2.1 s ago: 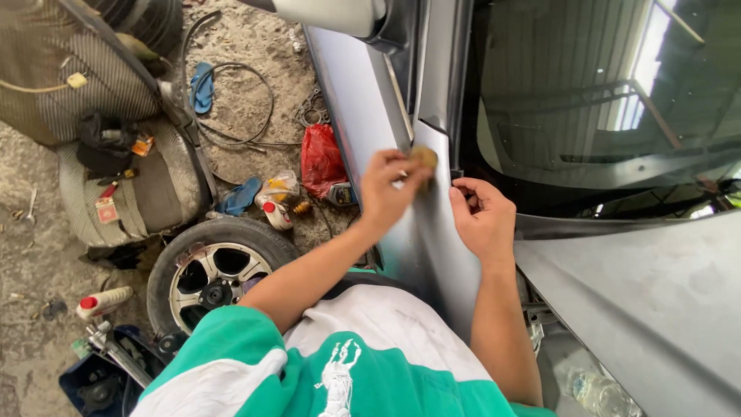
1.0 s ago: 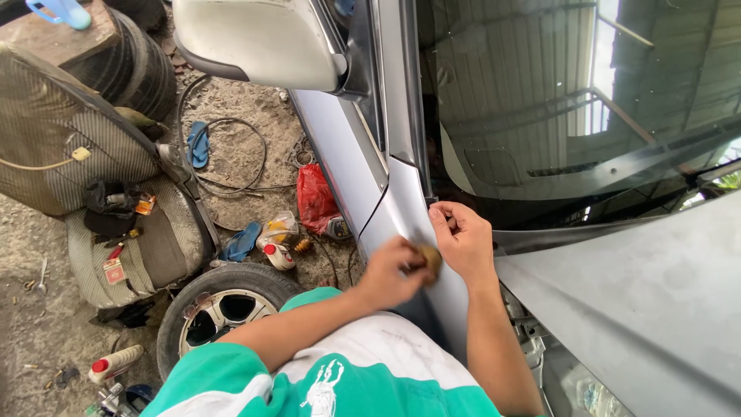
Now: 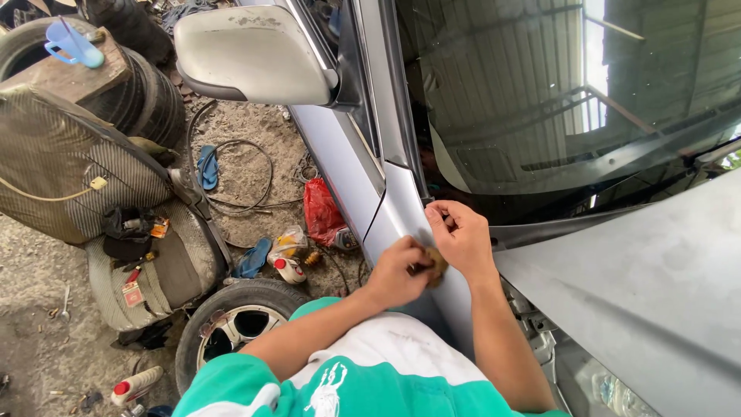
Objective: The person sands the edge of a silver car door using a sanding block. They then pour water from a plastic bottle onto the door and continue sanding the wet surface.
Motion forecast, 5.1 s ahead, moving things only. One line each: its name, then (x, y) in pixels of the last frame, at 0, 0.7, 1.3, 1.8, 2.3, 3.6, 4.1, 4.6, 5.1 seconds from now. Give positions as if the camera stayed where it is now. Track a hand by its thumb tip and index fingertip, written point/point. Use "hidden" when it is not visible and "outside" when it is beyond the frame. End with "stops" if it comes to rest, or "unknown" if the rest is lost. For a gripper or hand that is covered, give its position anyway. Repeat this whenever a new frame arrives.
round yellow-brown sanding pad: (433, 265) (390, 199) (426, 259) (423, 249) (398, 214) (405, 221) (407, 234) (396, 219) (408, 235)
left hand: (435, 269)/(428, 264) (389, 201)/(383, 204) (423, 258)/(415, 259) (418, 246)/(413, 245) (389, 213)/(389, 215) (396, 218)/(396, 226) (403, 232)/(398, 238) (391, 217)/(389, 226) (406, 238)/(400, 246)

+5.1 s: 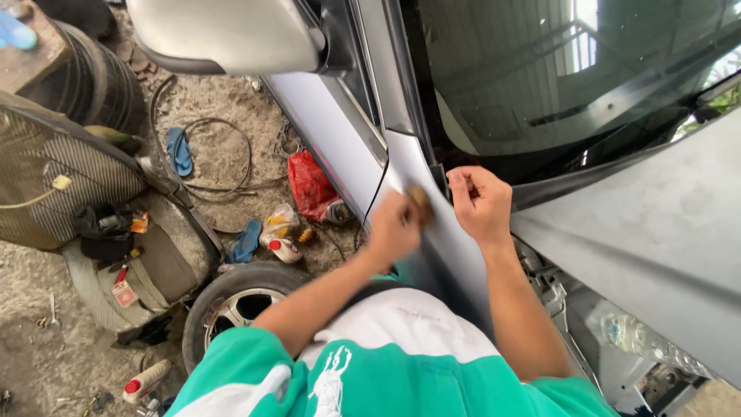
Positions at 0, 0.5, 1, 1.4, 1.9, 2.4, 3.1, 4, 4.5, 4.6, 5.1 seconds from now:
round yellow-brown sanding pad: (419, 205) (437, 232) (397, 172) (406, 183) (423, 219) (439, 234) (439, 238) (437, 228) (437, 222) (440, 215) (399, 189)
left hand: (417, 209)/(412, 218) (439, 231)/(429, 235) (402, 174)/(389, 169) (408, 181)/(400, 177) (423, 209)/(414, 217) (427, 218)/(414, 216) (425, 223)/(415, 211) (418, 209)/(411, 210) (411, 194)/(401, 195) (411, 193)/(401, 195) (399, 194)/(397, 176)
right hand: (454, 168)/(449, 181) (451, 168)/(449, 179) (451, 170)/(446, 179) (453, 170)/(448, 177) (416, 231)/(413, 217) (437, 230)/(436, 218) (438, 234)/(438, 225) (433, 224)/(434, 218) (427, 212)/(439, 212) (430, 208)/(455, 212) (401, 209)/(411, 203)

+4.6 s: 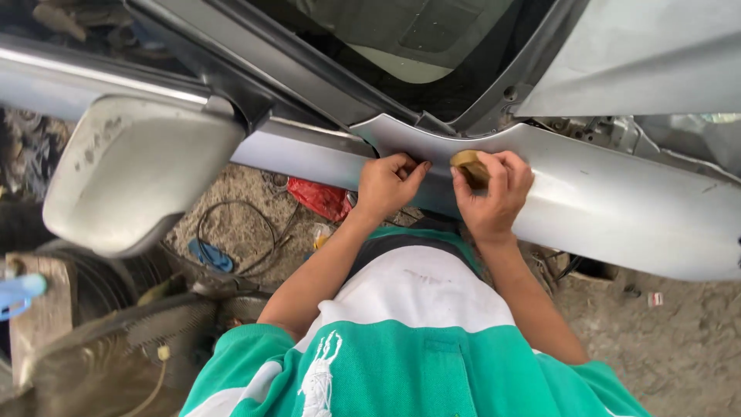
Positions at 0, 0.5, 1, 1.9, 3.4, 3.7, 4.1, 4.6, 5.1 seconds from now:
round yellow-brown sanding pad: (469, 166) (413, 173) (415, 172) (436, 175) (404, 167) (412, 174) (395, 162) (379, 163) (400, 158)
left hand: (424, 163)/(416, 172) (416, 177)/(402, 165) (422, 170)/(410, 160) (450, 185)/(439, 169) (400, 164)/(383, 160) (419, 175)/(389, 165) (421, 170)/(403, 159) (398, 160)/(372, 154) (409, 161)/(408, 156)
right hand: (455, 166)/(480, 152) (429, 187)/(433, 176) (502, 167)/(501, 164) (497, 156)/(497, 151) stops

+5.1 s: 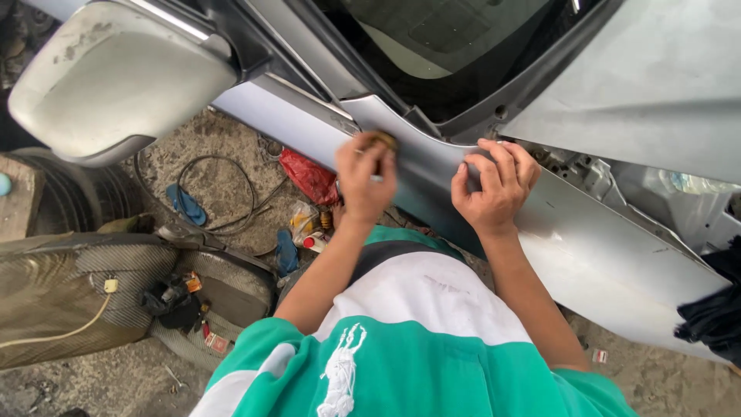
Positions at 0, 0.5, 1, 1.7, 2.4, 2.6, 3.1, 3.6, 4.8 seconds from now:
round yellow-brown sanding pad: (380, 145) (382, 135) (436, 163) (402, 133) (476, 178) (405, 147) (392, 153) (421, 174) (385, 151)
left hand: (388, 151)/(387, 145) (388, 136)/(382, 134) (437, 169)/(437, 170) (407, 137)/(408, 135) (469, 185)/(478, 183) (408, 151)/(414, 148) (400, 159)/(406, 160) (431, 178)/(432, 174) (393, 146)/(386, 148)
right hand: (467, 163)/(468, 162) (468, 164)/(471, 161) (472, 164)/(471, 163) (507, 173)/(499, 168) (508, 176)/(502, 169) (505, 176)/(501, 169) (493, 176)/(492, 168) (488, 174)/(488, 166) (484, 175)/(485, 167)

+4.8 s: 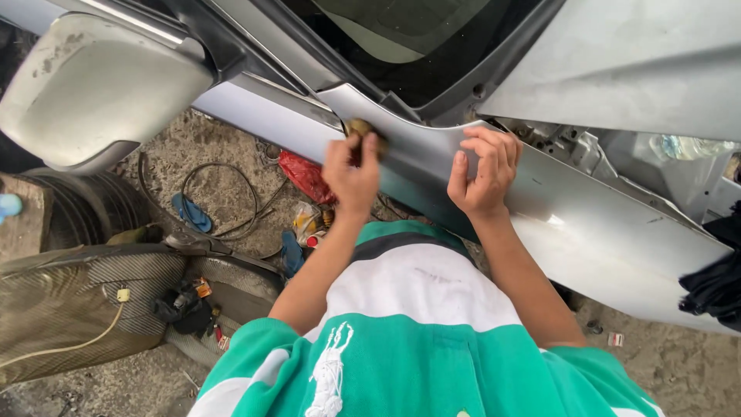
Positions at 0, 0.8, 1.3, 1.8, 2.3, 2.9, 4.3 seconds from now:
round yellow-brown sanding pad: (365, 139) (396, 157) (407, 159) (359, 131) (392, 150) (392, 141) (436, 165)
left hand: (372, 134)/(366, 136) (384, 147)/(386, 154) (400, 152)/(403, 155) (344, 124)/(352, 131) (384, 146)/(389, 158) (388, 137)/(394, 144) (434, 165)/(433, 168)

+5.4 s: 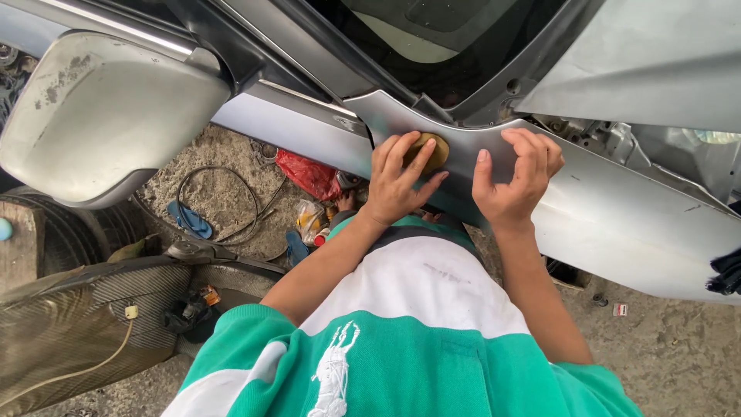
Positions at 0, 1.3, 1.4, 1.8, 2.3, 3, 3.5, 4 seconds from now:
round yellow-brown sanding pad: (430, 152) (446, 154) (441, 149) (451, 158) (446, 151) (454, 150) (417, 141) (423, 133)
left hand: (444, 169)/(435, 141) (459, 155)/(442, 142) (451, 150)/(434, 140) (463, 157)/(458, 148) (458, 150)/(458, 146) (473, 148)/(477, 144) (436, 140)/(435, 133) (436, 139)/(432, 133)
right hand: (485, 150)/(503, 135) (475, 147)/(469, 138) (476, 148)/(469, 140) (480, 151)/(475, 144) (479, 153)/(474, 147) (484, 152)/(479, 152) stops

